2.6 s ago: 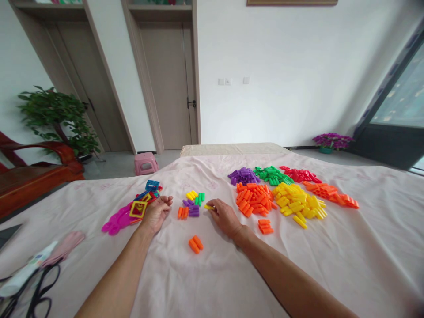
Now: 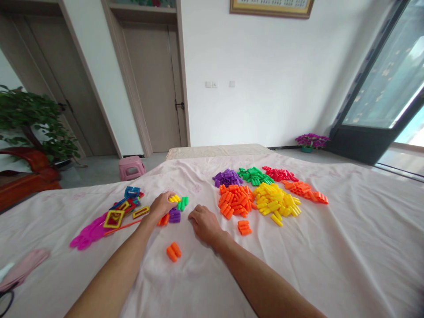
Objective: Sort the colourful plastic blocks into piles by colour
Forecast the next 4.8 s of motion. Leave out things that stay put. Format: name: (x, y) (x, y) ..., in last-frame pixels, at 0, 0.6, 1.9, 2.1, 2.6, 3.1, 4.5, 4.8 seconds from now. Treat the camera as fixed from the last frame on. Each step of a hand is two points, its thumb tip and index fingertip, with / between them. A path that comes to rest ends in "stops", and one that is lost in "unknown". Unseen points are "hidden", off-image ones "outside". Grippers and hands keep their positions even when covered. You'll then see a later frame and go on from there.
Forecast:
yellow multi-tube block: (175, 199) (182, 203) (231, 194) (273, 180) hidden hidden hidden hidden
purple triple block: (174, 216) (174, 216) (174, 216) (174, 216) (174, 216) (174, 216) (200, 229) (203, 217)
orange triple block: (164, 220) (164, 220) (164, 220) (164, 220) (164, 220) (164, 220) (177, 227) (176, 230)
left hand: (176, 204)/(176, 196) (183, 198)/(183, 196) (150, 216)/(148, 207) (149, 218)/(148, 207) (149, 218)/(147, 208) (152, 214)/(150, 208) (188, 226)/(192, 224) (164, 206)/(167, 206)
right hand: (192, 219)/(189, 221) (196, 212)/(194, 198) (237, 193)/(232, 188) (282, 178)/(276, 172) (302, 197)/(296, 194) (285, 184)/(278, 180) (200, 236)/(197, 227) (205, 216)/(198, 211)

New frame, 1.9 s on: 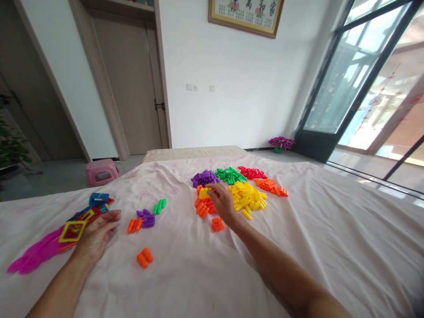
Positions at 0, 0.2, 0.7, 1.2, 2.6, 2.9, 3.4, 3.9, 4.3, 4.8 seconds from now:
yellow multi-tube block: (205, 193) (243, 178) hidden hidden hidden hidden hidden hidden hidden hidden
purple triple block: (148, 221) (148, 221) (148, 221) (148, 221) (176, 231) (179, 218) (206, 172) hidden hidden hidden
small purple block: (143, 214) (143, 214) (143, 214) (143, 214) (143, 214) (143, 214) (143, 214) (143, 214) (143, 214) (148, 206)
orange triple block: (134, 226) (134, 226) (134, 226) (134, 226) (150, 231) (149, 235) stops
left hand: (120, 223)/(117, 213) (119, 225)/(117, 214) (118, 225)/(117, 215) (121, 220)/(120, 215) (161, 228)/(167, 226) (135, 210)/(139, 210) (132, 208)/(136, 210) stops
right hand: (210, 191)/(206, 187) (250, 175)/(245, 170) (268, 191)/(264, 189) (253, 181)/(247, 177) (174, 237)/(171, 229) (179, 216)/(172, 213) (208, 170)/(207, 167) (207, 170)/(206, 168) (168, 195)/(164, 194) (152, 208)/(148, 206)

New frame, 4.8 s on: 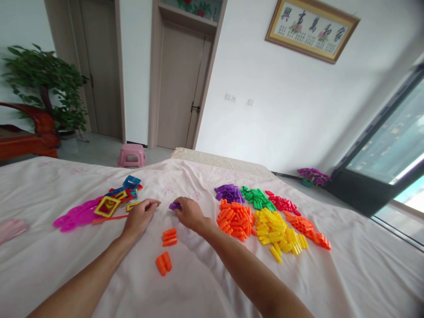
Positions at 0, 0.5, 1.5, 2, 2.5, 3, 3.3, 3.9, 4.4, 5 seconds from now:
small purple block: (174, 206) (227, 183) hidden hidden hidden hidden hidden hidden hidden hidden
green block: (182, 209) (182, 209) (182, 209) (185, 207) (241, 180) hidden hidden hidden hidden hidden
right hand: (177, 209)/(173, 205) (228, 183)/(227, 182) (198, 201)/(190, 194) (189, 213)/(189, 207) (242, 185)/(245, 185) (254, 191)/(255, 190) (250, 193)/(244, 185) (245, 195)/(242, 191) (248, 193)/(244, 188) (189, 225)/(182, 218)

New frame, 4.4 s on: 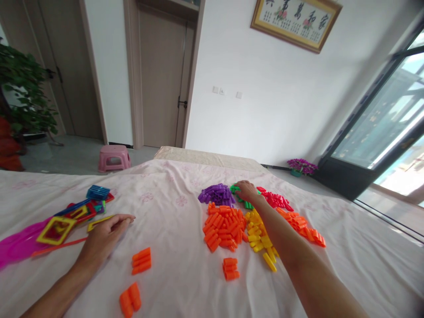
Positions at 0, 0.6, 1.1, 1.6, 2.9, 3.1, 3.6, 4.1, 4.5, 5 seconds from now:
orange triple block: (141, 261) (141, 261) (156, 268) (218, 213) hidden hidden hidden hidden hidden hidden
orange double block: (131, 300) (131, 300) (131, 300) (131, 300) (124, 308) (131, 311) (204, 225) hidden hidden hidden
orange triple block: (231, 269) (231, 269) (231, 269) (231, 269) (231, 269) (231, 269) (231, 269) (231, 269) (231, 269) (234, 251)
right hand: (238, 192)/(234, 187) (165, 243)/(155, 235) (152, 277)/(155, 264) (221, 219)/(222, 214) outside outside/(127, 310) (208, 226)/(200, 225) (240, 214)/(234, 205) (232, 258)/(228, 251) (238, 247)/(234, 250)

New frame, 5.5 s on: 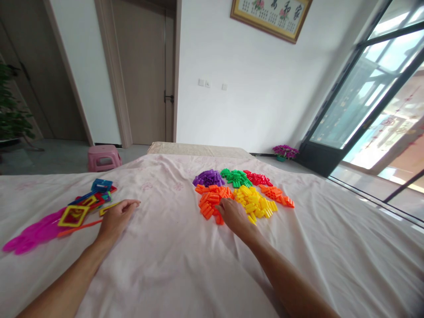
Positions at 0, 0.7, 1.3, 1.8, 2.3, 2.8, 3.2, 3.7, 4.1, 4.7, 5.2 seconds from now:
bunch of colourful magnetic tiles: (79, 211) (79, 211) (90, 205) (108, 214) (128, 224) (128, 224) (128, 224) (128, 224) (133, 227) stops
light blue square magnetic tiles: (102, 185) (102, 185) (102, 185) (102, 185) (101, 183) (141, 186) (158, 205) stops
pink plastic toy plate: (34, 233) (34, 233) (34, 233) (65, 222) (92, 213) stops
left hand: (137, 204)/(139, 204) (137, 207)/(141, 204) (107, 195)/(90, 190) unknown
right hand: (219, 206)/(221, 210) (198, 234)/(195, 238) (192, 238)/(190, 244) (193, 237)/(191, 243) (194, 237)/(192, 243) (194, 237)/(191, 241) (194, 237)/(191, 241) (193, 237)/(191, 242) (194, 237)/(192, 242) (193, 237)/(191, 242) (190, 236)/(187, 242)

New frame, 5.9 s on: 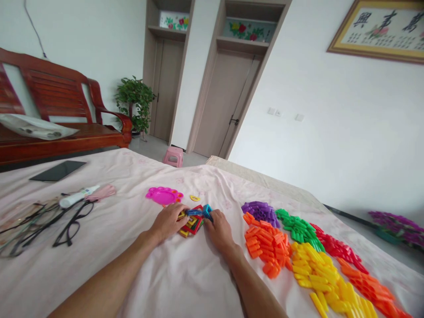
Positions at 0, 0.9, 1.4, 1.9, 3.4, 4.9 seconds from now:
bunch of colourful magnetic tiles: (191, 223) (190, 234) stops
light blue square magnetic tiles: (207, 211) (201, 226) (201, 226) (201, 226) (201, 226) hidden
dark blue square magnetic tile: (197, 212) (214, 212) (212, 213) (212, 207) (219, 212) (212, 208)
left hand: (187, 218)/(191, 211) (193, 208)/(198, 206) (211, 211)/(211, 210) (211, 208)/(208, 207) (195, 221)/(203, 221) (209, 203)/(210, 196)
right hand: (207, 218)/(207, 221) (220, 211)/(214, 210) (218, 210)/(213, 212) (208, 216)/(216, 200) (218, 218)/(223, 205) (217, 213)/(213, 211)

